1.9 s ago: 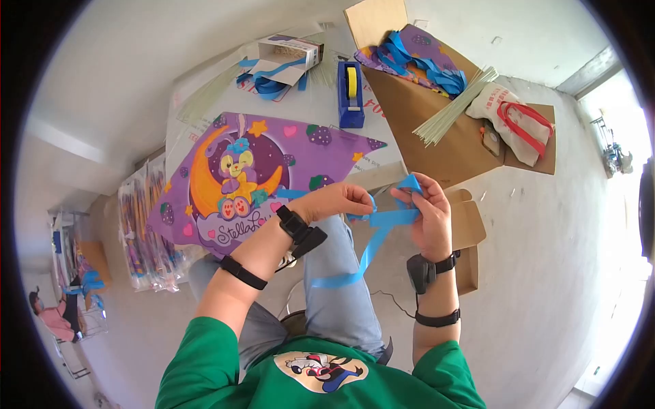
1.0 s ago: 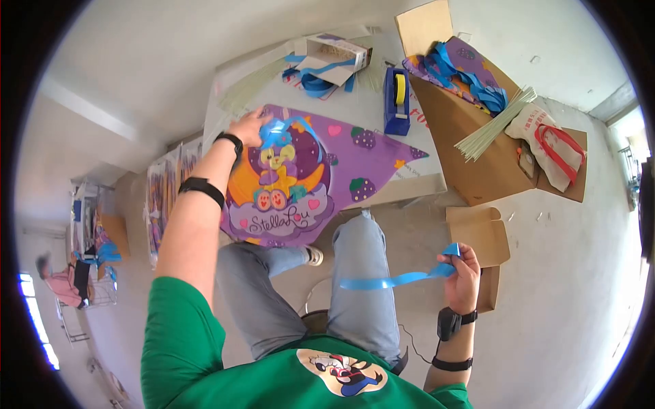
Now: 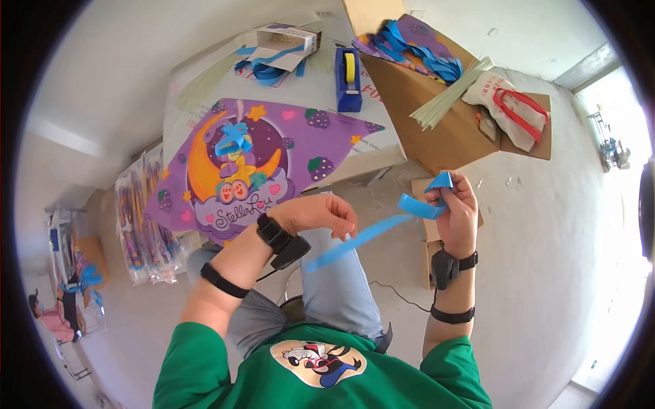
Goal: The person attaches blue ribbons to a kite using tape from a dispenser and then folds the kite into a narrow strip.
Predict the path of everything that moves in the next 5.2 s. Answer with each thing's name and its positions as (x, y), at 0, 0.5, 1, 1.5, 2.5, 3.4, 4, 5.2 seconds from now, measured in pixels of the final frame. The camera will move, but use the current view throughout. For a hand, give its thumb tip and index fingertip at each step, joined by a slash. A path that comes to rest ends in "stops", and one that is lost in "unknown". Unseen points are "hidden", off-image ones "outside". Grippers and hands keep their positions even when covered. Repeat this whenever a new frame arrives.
narrow blue ribbon: (394, 220) (407, 193) (385, 191) (382, 159) (377, 149) (374, 149) (374, 150) hidden
left hand: (354, 229)/(358, 233) (373, 217)/(382, 213) (327, 142)/(348, 130) (370, 147)/(394, 139) (363, 154)/(370, 138) (366, 157)/(372, 142) (365, 157)/(370, 141) (360, 160)/(363, 146)
right hand: (443, 187)/(439, 174) (462, 193)/(457, 178) (431, 244)/(429, 228) (373, 159)/(370, 152) (379, 152)/(383, 154) (378, 153)/(382, 154) (380, 109)/(380, 110) (354, 104)/(355, 105)

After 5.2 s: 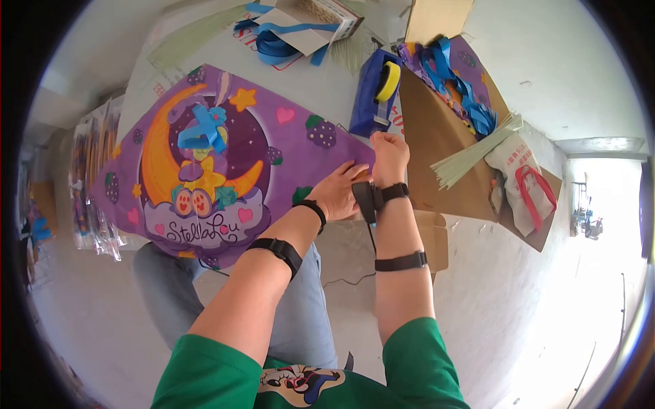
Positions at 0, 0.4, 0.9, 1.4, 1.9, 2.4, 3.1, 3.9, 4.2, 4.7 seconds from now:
purple cartoon kite: (215, 161) (215, 161) (215, 161) (215, 161) (215, 161) (215, 161) (215, 161) (238, 170) (208, 196) (208, 196)
narrow blue ribbon: hidden (381, 201) (382, 199) (381, 199) (380, 198) (381, 201) (378, 205) (390, 227) stops
narrow blue ribbon: (204, 129) (204, 129) (204, 129) (204, 129) (204, 129) (204, 129) (204, 129) (218, 143) (211, 192) (211, 260)
piece of clear tape: (377, 132) (402, 166) (380, 163) (378, 166) (377, 167) (376, 167) hidden hidden hidden hidden
left hand: (361, 204)/(369, 187) (367, 203)/(379, 186) (367, 203)/(380, 186) (366, 203)/(380, 186) (366, 203)/(380, 187) (367, 203)/(379, 187) (359, 205)/(371, 190) (208, 170)/(211, 158) (216, 248)/(219, 243) (195, 271)/(213, 270)
right hand: (377, 132)/(377, 133) (408, 164)/(405, 162) (386, 163)/(383, 159) (380, 165)/(389, 161) (378, 164)/(388, 162) (377, 166)/(395, 159) (375, 163)/(394, 162) (370, 207)/(380, 183) (242, 222)/(233, 225) (212, 307)/(209, 298)

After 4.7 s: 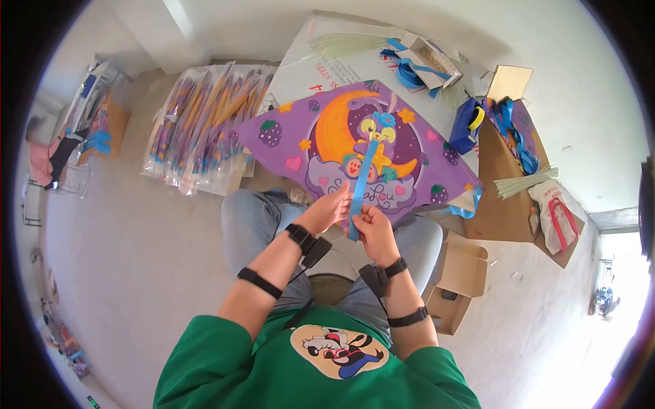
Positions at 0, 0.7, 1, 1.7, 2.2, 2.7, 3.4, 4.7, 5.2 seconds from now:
purple cartoon kite: (363, 146) (363, 146) (363, 146) (363, 146) (363, 146) (363, 146) (362, 148) (367, 153) (370, 162)
narrow blue ribbon: (360, 187) (338, 181) (340, 203) (364, 225) (379, 163) (375, 196) (268, 199) (252, 200) (252, 184)
left hand: (349, 189)/(357, 196) (317, 111)/(326, 112) (308, 101)/(315, 110) (372, 188)/(381, 187) (367, 196)/(384, 166) (361, 215)/(361, 181) (249, 160)/(253, 164) (237, 146)/(232, 155) (236, 145)/(230, 155)
right hand: (355, 216)/(353, 211) (371, 254)/(370, 257) (375, 256)/(374, 258) (368, 252)/(367, 243) (377, 226)/(396, 205) (382, 199)/(374, 200) (362, 172)/(364, 152) (378, 160)/(379, 141) (469, 148)/(468, 148)

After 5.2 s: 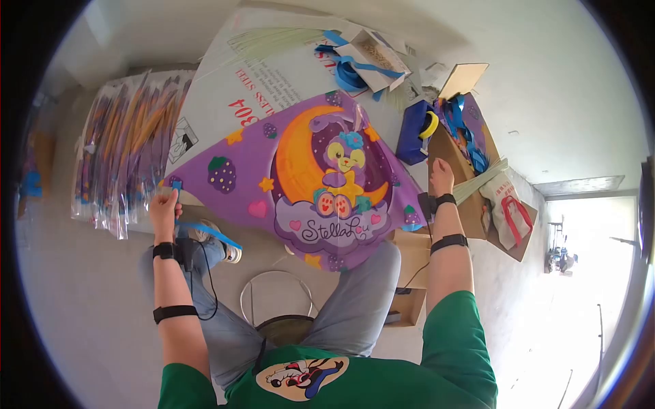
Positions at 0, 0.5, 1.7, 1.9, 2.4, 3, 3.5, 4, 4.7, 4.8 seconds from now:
narrow blue ribbon: (203, 229) (200, 229) (205, 246) (211, 257) (186, 185) stops
piece of clear tape: hidden hidden (398, 150) (323, 137) (178, 171) (169, 185) (169, 186) (173, 184) (181, 182) (179, 183)
right hand: (435, 160)/(432, 158) (424, 146)/(420, 149) (401, 143)/(401, 143) (325, 132)/(322, 130) (183, 170)/(177, 166) (174, 179)/(166, 178) (173, 179)/(164, 179) (174, 179)/(164, 174) (182, 178)/(175, 154) (178, 181)/(172, 155)

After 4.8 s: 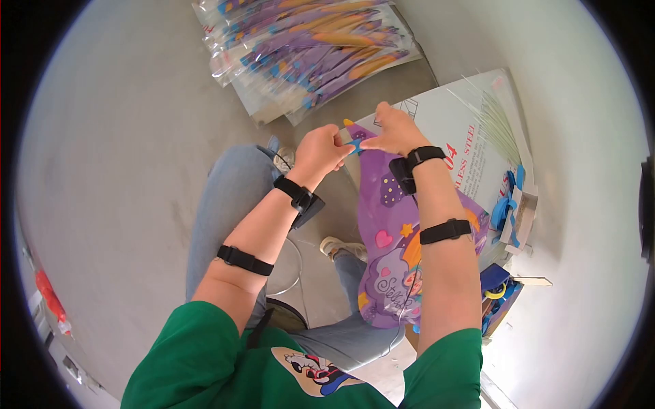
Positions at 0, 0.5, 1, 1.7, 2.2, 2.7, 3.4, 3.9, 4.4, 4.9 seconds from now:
purple cartoon kite: (411, 245) (420, 254) (417, 241) (442, 186) (457, 204) stops
narrow blue ribbon: (355, 146) (346, 172) (405, 130) stops
wide blue ribbon: hidden hidden hidden hidden hidden hidden (497, 297) (528, 356) (468, 406) (396, 379)
bunch of blue ribbons: hidden hidden hidden hidden hidden hidden (494, 298) (515, 355) outside (406, 379)
left hand: (353, 147)/(337, 152) (348, 145)/(331, 136) (394, 226)/(412, 205) (425, 146)/(439, 126) (410, 257)/(431, 245) (426, 251)/(444, 238) (424, 251)/(440, 237) (423, 251)/(440, 239) (463, 403)/(467, 396) (436, 381)/(443, 362)
right hand: (364, 143)/(382, 117) (420, 243)/(441, 231) (417, 309)/(436, 306) (450, 258)/(467, 258) (426, 273)/(447, 267) (468, 332)/(468, 330) (495, 292)/(498, 293) (532, 361)/(530, 357) (479, 404)/(473, 404) (382, 379)/(378, 378)

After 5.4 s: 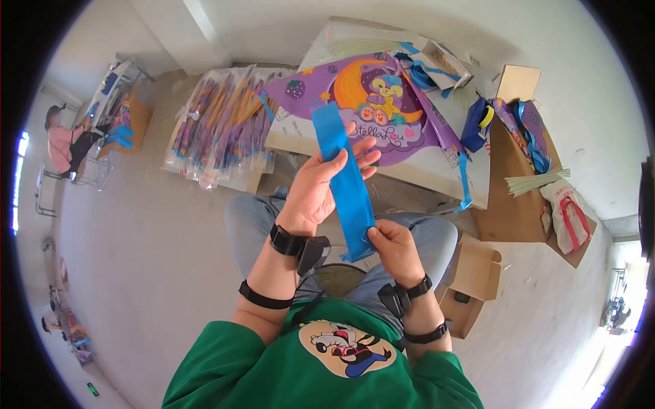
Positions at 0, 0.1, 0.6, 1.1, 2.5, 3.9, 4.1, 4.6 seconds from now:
wide blue ribbon: (346, 186) (345, 193) (359, 208) (356, 186) (347, 201) (297, 158) (246, 87) (367, 45)
bunch of blue ribbons: (358, 254) (361, 248) (376, 219) (385, 217) (381, 200) (452, 220) (460, 211) (359, 189)
left hand: (345, 150)/(352, 127) (341, 150)/(348, 126) (364, 195)/(371, 182) (347, 185)/(356, 174) (347, 178)/(361, 168) (240, 116)/(258, 114) (223, 52)/(238, 53) (380, 22)/(374, 25)
right hand: (365, 232)/(365, 235) (364, 229)/(365, 234) (371, 218)/(376, 222) (392, 210)/(394, 211) (393, 210)/(377, 206) (494, 213)/(488, 210) (487, 213)/(482, 213) (357, 185)/(355, 188)

